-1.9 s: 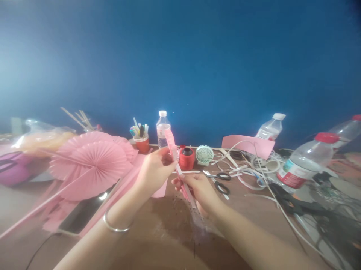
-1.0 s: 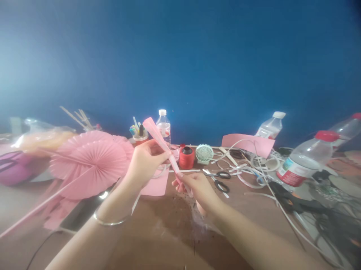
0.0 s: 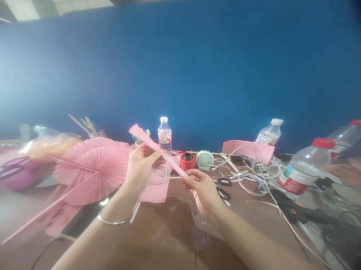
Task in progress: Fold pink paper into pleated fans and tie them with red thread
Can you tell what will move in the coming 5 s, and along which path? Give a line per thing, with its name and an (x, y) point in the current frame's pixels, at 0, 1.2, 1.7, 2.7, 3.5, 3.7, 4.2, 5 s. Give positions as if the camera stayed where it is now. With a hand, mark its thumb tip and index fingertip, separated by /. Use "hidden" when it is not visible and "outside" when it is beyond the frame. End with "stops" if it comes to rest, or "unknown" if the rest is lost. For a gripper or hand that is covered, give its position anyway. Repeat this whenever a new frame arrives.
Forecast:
pleated pink paper fan: (164, 155) (192, 201) (193, 192) (191, 175) (190, 176) (192, 175) (191, 179) (193, 180)
left hand: (165, 151)/(161, 149) (196, 197)/(194, 195) (194, 183)/(194, 180) (180, 167)/(178, 167) (184, 174)/(183, 182) (185, 173)/(183, 180) (188, 179)/(185, 189) (188, 181)/(182, 190)
right hand: (185, 178)/(188, 175) (195, 169)/(196, 177) (205, 159)/(198, 168) (210, 175)/(208, 176) (199, 176)/(193, 178) (199, 180)/(191, 181) (196, 182)/(191, 185) (195, 184)/(193, 190)

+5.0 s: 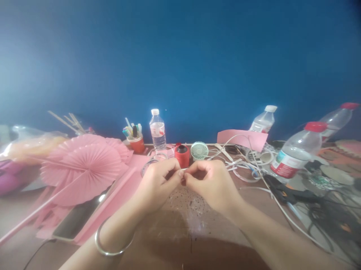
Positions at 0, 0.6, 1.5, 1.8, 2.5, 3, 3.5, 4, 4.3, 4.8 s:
pleated pink paper fan: (183, 173) (181, 174) (141, 147) (143, 148) (160, 158) (157, 156) (153, 155) (151, 156) (152, 157) (155, 137)
left hand: (178, 173)/(172, 184) (176, 171)/(174, 181) (96, 141)/(96, 142) (98, 140)/(100, 142) (127, 133)/(139, 139) (172, 159)/(168, 155) (167, 157)/(165, 154) (165, 158)/(163, 156) (166, 158)/(164, 156) (171, 159)/(170, 161)
right hand: (185, 176)/(183, 182) (184, 174)/(183, 178) (269, 143)/(268, 145) (253, 143)/(247, 145) (186, 160)/(184, 157) (191, 156)/(190, 153) (191, 156)/(189, 152) (194, 156)/(194, 152) (192, 160)/(192, 152) (184, 176)/(172, 164)

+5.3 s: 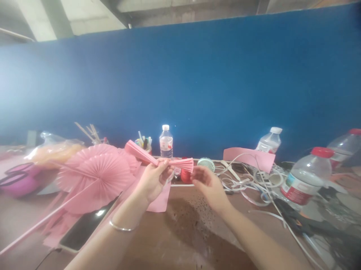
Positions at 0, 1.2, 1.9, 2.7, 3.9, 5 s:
pleated pink paper fan: (161, 163) (191, 172) (192, 164) (191, 165) (199, 181) (203, 176)
left hand: (170, 161)/(169, 163) (187, 175)/(186, 171) (191, 181)/(192, 177) (192, 181)/(192, 177) (197, 190)/(198, 197) (176, 171)/(174, 170)
right hand: (194, 179)/(194, 168) (194, 178)/(196, 175) (195, 178)/(193, 182) (193, 179)/(192, 184) (201, 173)/(200, 179) (208, 170)/(208, 161)

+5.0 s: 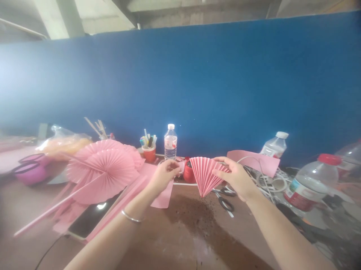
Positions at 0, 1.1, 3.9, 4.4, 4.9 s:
pleated pink paper fan: (206, 175) (202, 221) hidden (227, 186) (227, 186)
large pink paper sheet: (121, 206) (124, 226) (212, 223) (204, 227) (199, 230)
left hand: (180, 168)/(179, 168) (137, 195)/(138, 195) (177, 179)/(176, 184) unknown
right hand: (213, 169)/(212, 161) (195, 207)/(191, 199) unknown

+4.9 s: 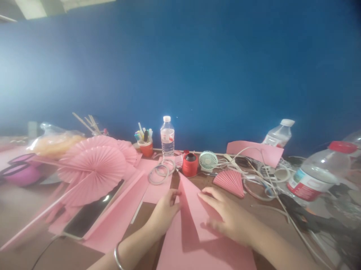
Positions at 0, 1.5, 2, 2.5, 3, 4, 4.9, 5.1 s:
large pink paper sheet: (197, 229) (202, 233) (198, 234) (206, 231) (205, 223) stops
left hand: (178, 204)/(182, 195) (174, 202)/(181, 186) (181, 205)/(182, 185) (185, 203)/(185, 183) (188, 205)/(186, 185) (191, 199)/(189, 180) (189, 205)/(186, 185) (188, 206)/(184, 184)
right hand: (207, 223)/(199, 194) (194, 255)/(187, 212) (196, 266)/(183, 221) (206, 243)/(193, 210) (208, 239)/(190, 223) (210, 258)/(192, 215) (209, 248)/(191, 223) (211, 251)/(192, 223)

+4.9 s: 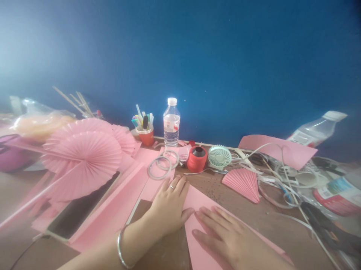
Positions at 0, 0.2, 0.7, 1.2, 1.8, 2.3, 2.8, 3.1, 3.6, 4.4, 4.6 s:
large pink paper sheet: (213, 234) (214, 237) (226, 261) outside (219, 248) (220, 248) (220, 250) (219, 247) outside outside outside
left hand: (193, 208)/(190, 183) (192, 209)/(188, 182) (191, 205)/(187, 180) (192, 207)/(188, 181) (196, 218)/(194, 189) (196, 219)/(193, 183) (198, 220)/(192, 182) (197, 218)/(194, 189) (197, 217)/(196, 188) (197, 221)/(198, 186) (198, 225)/(198, 187)
right hand: (218, 264)/(197, 233) (219, 269)/(198, 234) outside/(197, 251) outside outside outside/(193, 265) outside/(194, 267) outside/(193, 264) outside/(198, 260) outside/(198, 267) outside/(199, 265)

